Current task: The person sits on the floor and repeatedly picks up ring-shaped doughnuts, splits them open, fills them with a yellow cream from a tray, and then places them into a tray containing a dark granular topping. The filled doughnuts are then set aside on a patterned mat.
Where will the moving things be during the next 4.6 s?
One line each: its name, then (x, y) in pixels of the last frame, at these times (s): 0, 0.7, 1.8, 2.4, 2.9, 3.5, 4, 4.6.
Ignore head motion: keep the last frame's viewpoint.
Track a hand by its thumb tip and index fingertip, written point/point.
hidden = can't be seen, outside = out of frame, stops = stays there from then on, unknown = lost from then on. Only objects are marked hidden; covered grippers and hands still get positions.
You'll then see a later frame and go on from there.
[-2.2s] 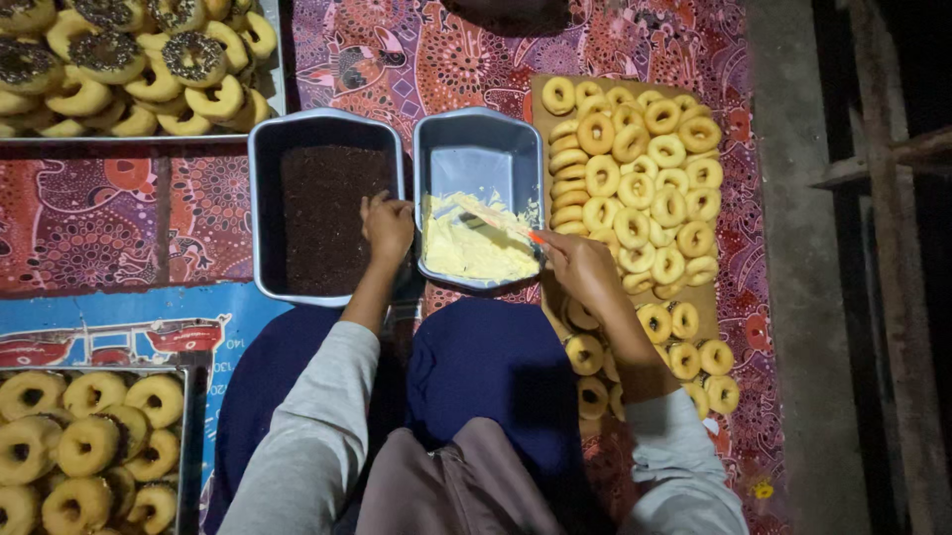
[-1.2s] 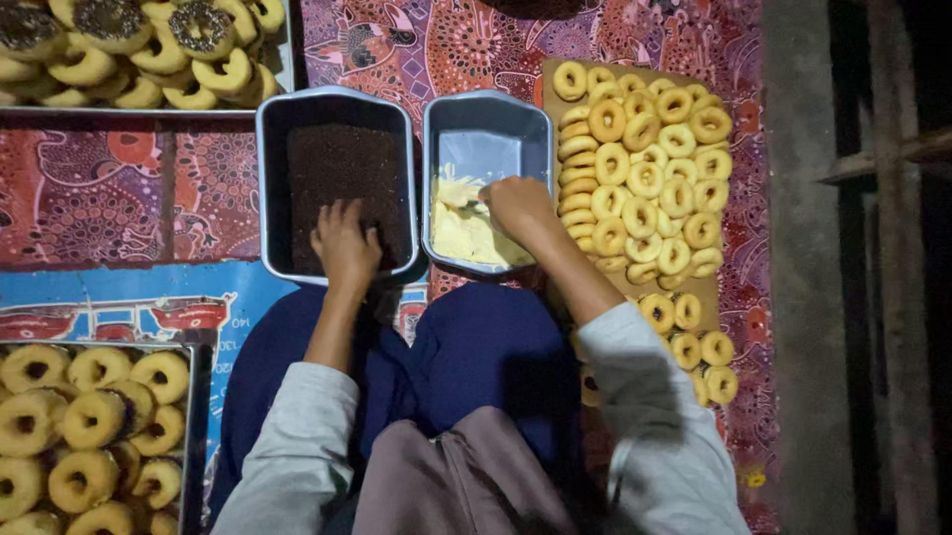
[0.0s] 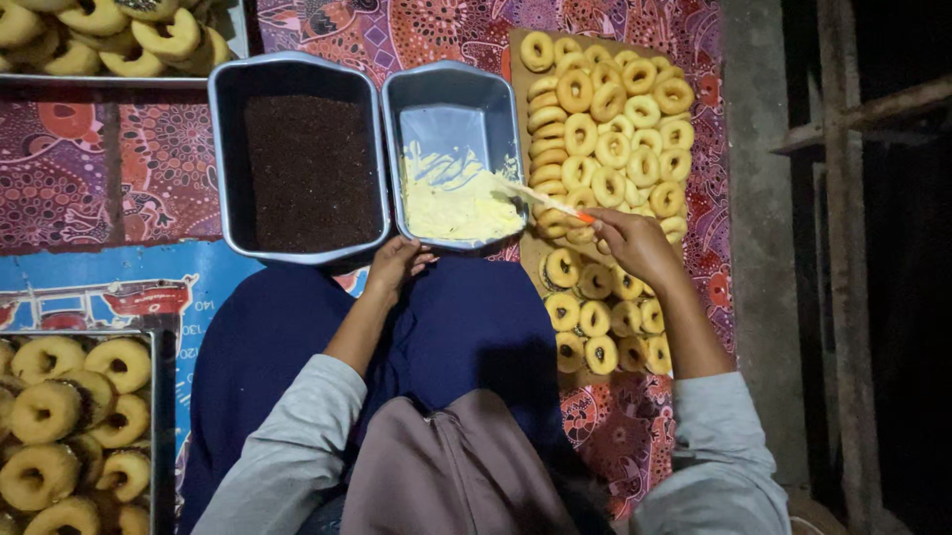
spatula with orange handle: (544, 201) (480, 229) (486, 166) (453, 206) (463, 171) (468, 200) (491, 216) (537, 113)
right hand: (597, 227)/(586, 212) (530, 276)/(520, 252) (538, 189)/(532, 182) (525, 239)/(509, 224) (538, 184)/(526, 184) (542, 217)/(529, 212) (557, 224)/(539, 209) (595, 167)/(578, 169)

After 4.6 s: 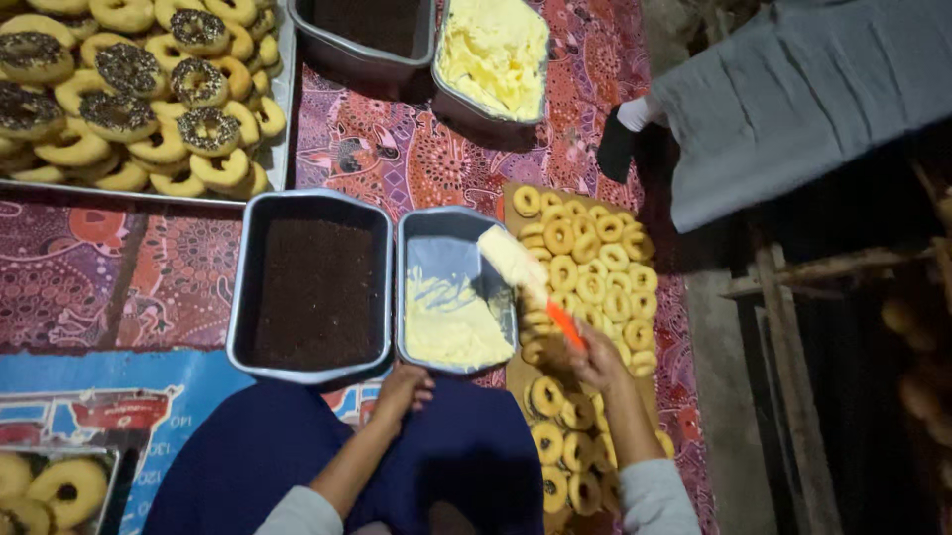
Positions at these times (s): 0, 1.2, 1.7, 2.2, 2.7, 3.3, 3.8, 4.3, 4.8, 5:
spatula with orange handle: (533, 285) (544, 134) stops
pale ring doughnut: hidden hidden (592, 330) (587, 342) (427, 428) (421, 452) (416, 425) (431, 412) (416, 406) (413, 409)
golden ring doughnut: hidden hidden (611, 324) (603, 352) (490, 433) (439, 442) (494, 356) (453, 401) (491, 365) (453, 393)
left hand: (421, 373)/(426, 375) (365, 436)/(373, 455) (376, 427)/(383, 432) (468, 429)/(461, 403) (413, 439)/(427, 429) (416, 457)/(422, 459) (404, 419)/(414, 423) (410, 402)/(430, 391) (391, 407)/(410, 393) (387, 406)/(406, 391)
right hand: (582, 317)/(566, 317) (625, 401)/(628, 392) (585, 341)/(615, 327) (593, 363)/(593, 351) (511, 426)/(482, 422) (452, 460)/(453, 447) (496, 367)/(502, 362) (471, 398)/(474, 392) (483, 369)/(492, 364) (458, 411)/(464, 401)

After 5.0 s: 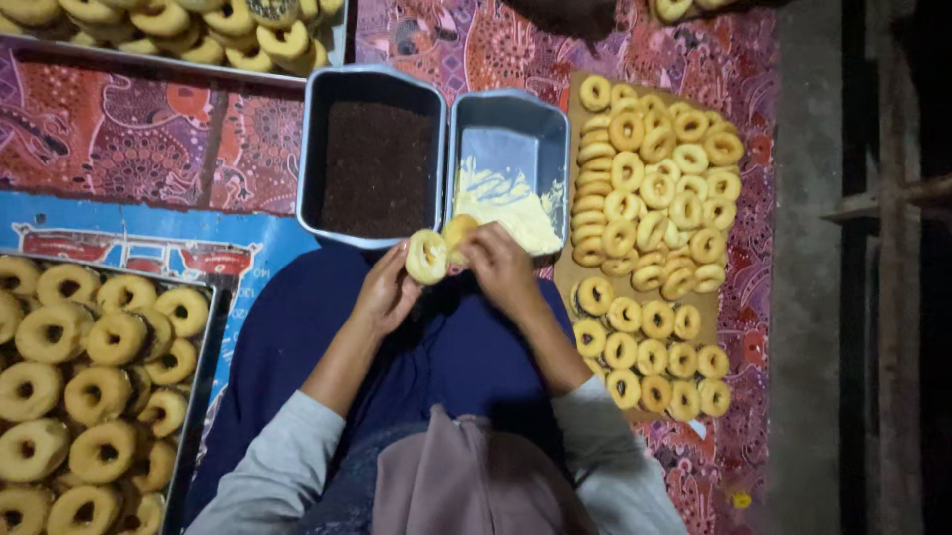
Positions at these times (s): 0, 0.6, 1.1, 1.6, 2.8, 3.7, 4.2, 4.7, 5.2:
tub of chocolate sprinkles: (372, 156) (372, 156) (372, 156) (372, 156) (372, 156) (366, 172) (372, 174) (362, 169) (406, 163)
pale ring doughnut: (427, 257) (414, 283) (393, 292) (313, 214) (336, 203) (745, 310) (739, 338) hidden hidden
golden ring doughnut: (461, 236) (430, 272) (405, 271) (365, 149) (336, 179) (752, 302) (742, 332) (709, 329) (709, 329)
yellow ring doughnut: hidden hidden hidden hidden hidden (665, 286) (665, 286) (671, 288) (609, 258)
yellow ring doughnut: hidden hidden hidden hidden hidden hidden hidden (680, 272) (618, 281)
left hand: (403, 249)/(422, 241) (397, 265)/(418, 260) (380, 270)/(393, 273) (301, 211)/(307, 214) (312, 181)/(336, 183) (314, 221)/(292, 181) (350, 209)/(337, 170) (345, 194)/(331, 185) (471, 212)/(471, 204)
right hand: (464, 252)/(471, 246) (447, 276)/(453, 273) (409, 269)/(417, 267) (362, 155)/(368, 151) (341, 190)/(339, 179) (751, 310)/(755, 300) (746, 333)/(744, 329) (689, 289)/(700, 265) (631, 278)/(643, 259)

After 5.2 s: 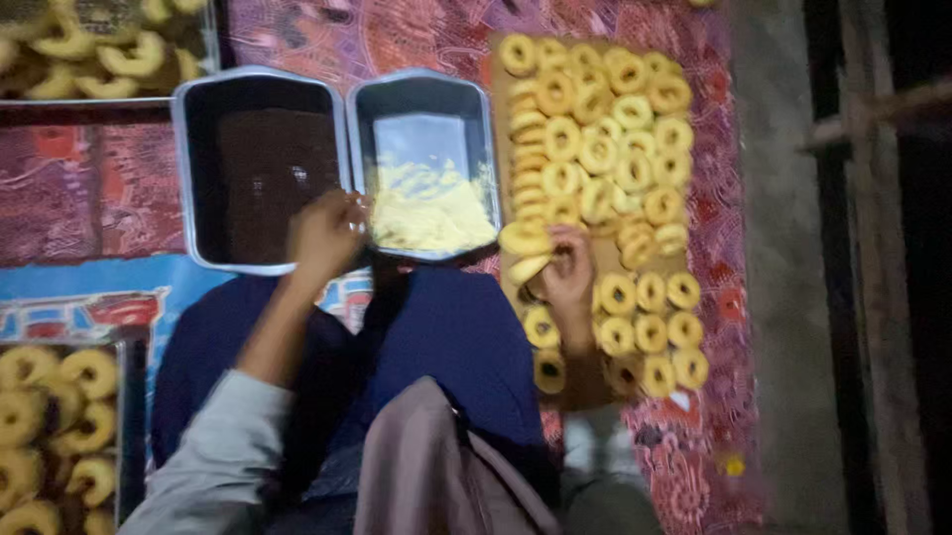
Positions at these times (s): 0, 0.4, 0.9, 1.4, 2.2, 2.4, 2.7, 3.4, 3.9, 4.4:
tub of chocolate sprinkles: (268, 171) (247, 171) stops
yellow ring doughnut: (524, 238) (347, 238) (348, 262) (272, 216) (330, 224) (329, 228) (317, 238) (274, 239) (276, 261) (253, 240)
yellow ring doughnut: (530, 267) (393, 258) (354, 269) (434, 211) (327, 192) (387, 204) (283, 217) (251, 229) (246, 231) (226, 230)
left hand: (360, 213)/(359, 202) (343, 246)/(331, 241) (340, 271)/(342, 265) (252, 215)/(260, 220) (296, 228)/(314, 214) (290, 224)/(312, 214) (284, 226)/(303, 214) (233, 235)/(248, 225) (229, 249)/(251, 232) (210, 234)/(225, 222)
right hand: (544, 261)/(551, 241) (412, 246)/(416, 224) (387, 264)/(373, 262) (445, 209)/(452, 213) (355, 217)/(367, 213) (393, 211)/(406, 208) (313, 234)/(328, 226) (276, 225)/(286, 229) (266, 225)/(281, 228) (262, 223)/(278, 222)

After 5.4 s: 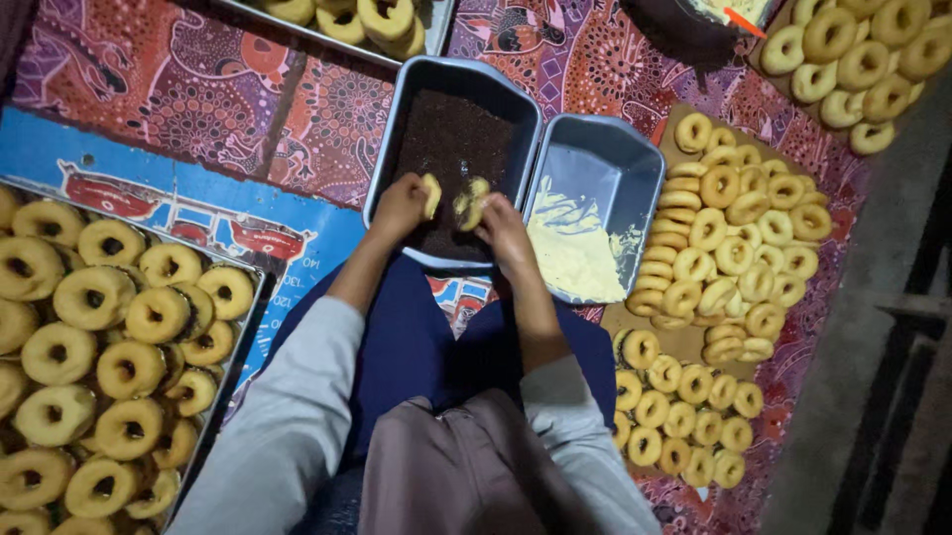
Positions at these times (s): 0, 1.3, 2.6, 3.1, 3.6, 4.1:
tub of chocolate sprinkles: (454, 160) (439, 153) (476, 162) stops
yellow ring doughnut: (428, 195) (644, 402) hidden hidden hidden hidden
yellow ring doughnut: (472, 204) (665, 403) (663, 434) stops
yellow ring doughnut: hidden hidden (587, 268) (485, 230) (453, 232) (448, 235)
yellow ring doughnut: hidden hidden (622, 255) (506, 229) (513, 234) (495, 241)
left hand: (424, 192)/(426, 193) (385, 170)/(374, 137) (583, 289)/(574, 241) (476, 223)/(465, 210) (424, 219)/(445, 214) (421, 222)/(438, 213)
right hand: (486, 193)/(476, 192) (633, 412)/(649, 393) (608, 278)/(618, 260) (510, 244)/(498, 235) (518, 245)/(507, 232) (506, 253)/(497, 240)

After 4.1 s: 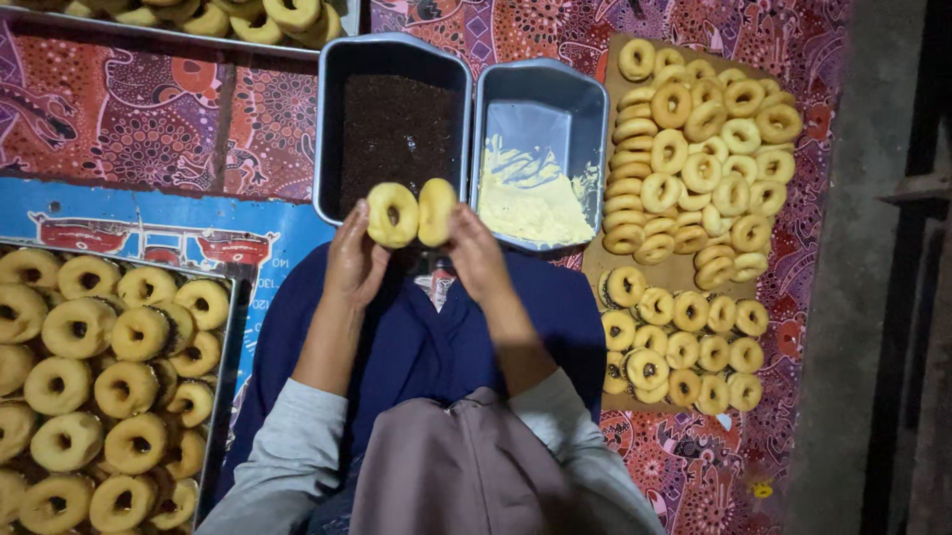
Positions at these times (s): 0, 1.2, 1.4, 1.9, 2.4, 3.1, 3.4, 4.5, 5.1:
yellow ring doughnut: (391, 215) (392, 183) (408, 193) (413, 210) (420, 205) (403, 209) (370, 181) (377, 91) (385, 129)
yellow ring doughnut: (436, 213) (544, 198) (531, 207) (435, 193) (461, 191) (425, 187) (427, 172) (435, 141) (410, 118)
left hand: (361, 207)/(378, 196) (371, 173)/(382, 177) (383, 183)/(396, 177) (394, 193)/(409, 181) (394, 196)/(410, 187) (382, 194)/(399, 183) (343, 170)/(357, 161) (388, 106)/(381, 100) (366, 128)/(373, 123)
right hand: (448, 222)/(439, 211) (540, 201)/(545, 205) (519, 221)/(534, 219) (433, 207)/(435, 206) (461, 214)/(471, 210) (426, 210)/(433, 206) (431, 183)/(432, 180) (460, 139)/(445, 133) (416, 138)/(420, 132)

